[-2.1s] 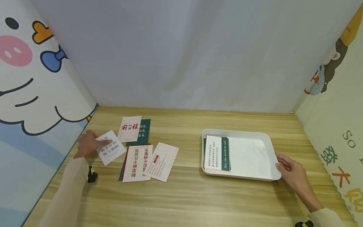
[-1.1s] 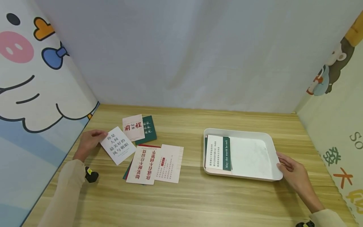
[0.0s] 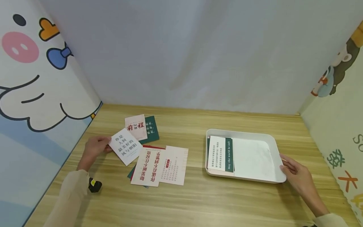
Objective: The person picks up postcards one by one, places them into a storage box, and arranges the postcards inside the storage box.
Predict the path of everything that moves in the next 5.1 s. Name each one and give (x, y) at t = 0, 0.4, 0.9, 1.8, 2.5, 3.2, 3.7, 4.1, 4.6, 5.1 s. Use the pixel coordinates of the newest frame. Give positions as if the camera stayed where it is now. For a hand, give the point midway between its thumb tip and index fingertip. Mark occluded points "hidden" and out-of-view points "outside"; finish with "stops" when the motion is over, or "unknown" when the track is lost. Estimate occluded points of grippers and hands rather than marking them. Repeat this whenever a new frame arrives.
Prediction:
white postcard with dark Chinese text: (126, 146) (129, 145) (130, 140) (132, 133) (147, 130) (161, 131) (170, 133) (178, 135) (185, 138) (197, 140)
left hand: (112, 137) (117, 137) (115, 132) (115, 127) (131, 121) (145, 121) (154, 121) (162, 121) (170, 123) (182, 124)

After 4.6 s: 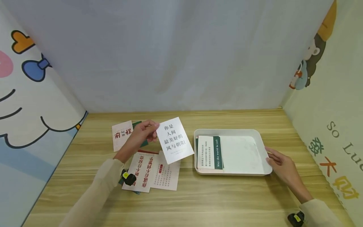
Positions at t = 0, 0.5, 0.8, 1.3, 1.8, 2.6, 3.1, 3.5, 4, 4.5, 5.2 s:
white postcard with dark Chinese text: (174, 140) (186, 141) (191, 143) (200, 142) (208, 147) (209, 154) stops
pink postcard reading 前程似锦: (123, 135) (123, 135) (123, 135) (123, 135) (123, 135) (123, 135) (123, 135) (124, 135) (123, 135) (124, 136) (131, 139)
left hand: (158, 126) (169, 126) (176, 127) (185, 127) (195, 130) (195, 127) (153, 123) (122, 128) (122, 132) stops

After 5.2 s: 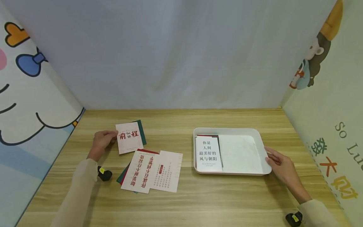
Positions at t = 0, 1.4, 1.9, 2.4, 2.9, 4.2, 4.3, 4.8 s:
pink postcard reading 前程似锦: (129, 137) (141, 129) (151, 127) (160, 130) (170, 133) (205, 143) (207, 145) (209, 150)
left hand: (119, 131) (131, 123) (139, 121) (148, 123) (157, 125) (192, 133) (193, 134) (195, 138)

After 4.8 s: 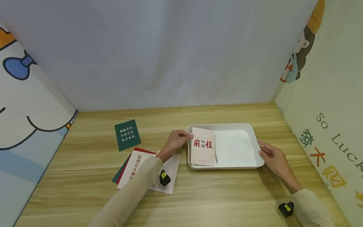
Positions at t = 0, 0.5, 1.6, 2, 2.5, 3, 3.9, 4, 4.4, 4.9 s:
dark green postcard with three lines of white text: (128, 135) (128, 135) (127, 136) (127, 135) (132, 136) (133, 137) (136, 131) (136, 131) (137, 128) (146, 125)
left hand: (190, 136) (173, 131) (118, 131) (123, 133) (128, 133) (125, 132) (126, 127) (126, 126) (127, 123) (135, 121)

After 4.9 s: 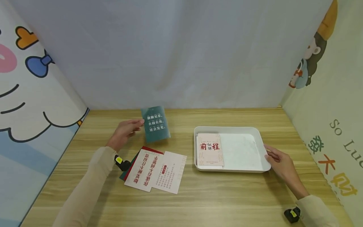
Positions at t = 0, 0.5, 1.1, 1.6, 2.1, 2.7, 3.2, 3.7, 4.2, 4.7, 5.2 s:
dark green postcard with three lines of white text: (155, 124) (166, 124) (175, 130) (187, 133) (198, 137) (207, 145) (207, 146) (209, 151) stops
left hand: (143, 121) (153, 121) (162, 125) (174, 127) (185, 130) (193, 137) (194, 138) (194, 138) (178, 136) (160, 137) (143, 141)

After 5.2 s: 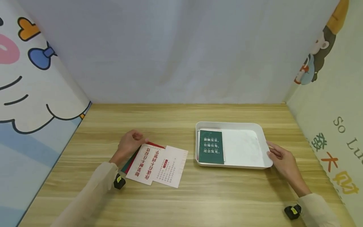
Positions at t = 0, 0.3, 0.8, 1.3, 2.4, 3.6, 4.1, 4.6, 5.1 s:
pale pink postcard with two lines of bold red text: (146, 164) (144, 164) (143, 165) (143, 162) (141, 156) (148, 147) (154, 143) (160, 139) (169, 137)
left hand: (145, 136) (141, 142) (142, 145) (140, 143) (138, 134) (140, 126) (144, 123) (148, 119) (155, 118)

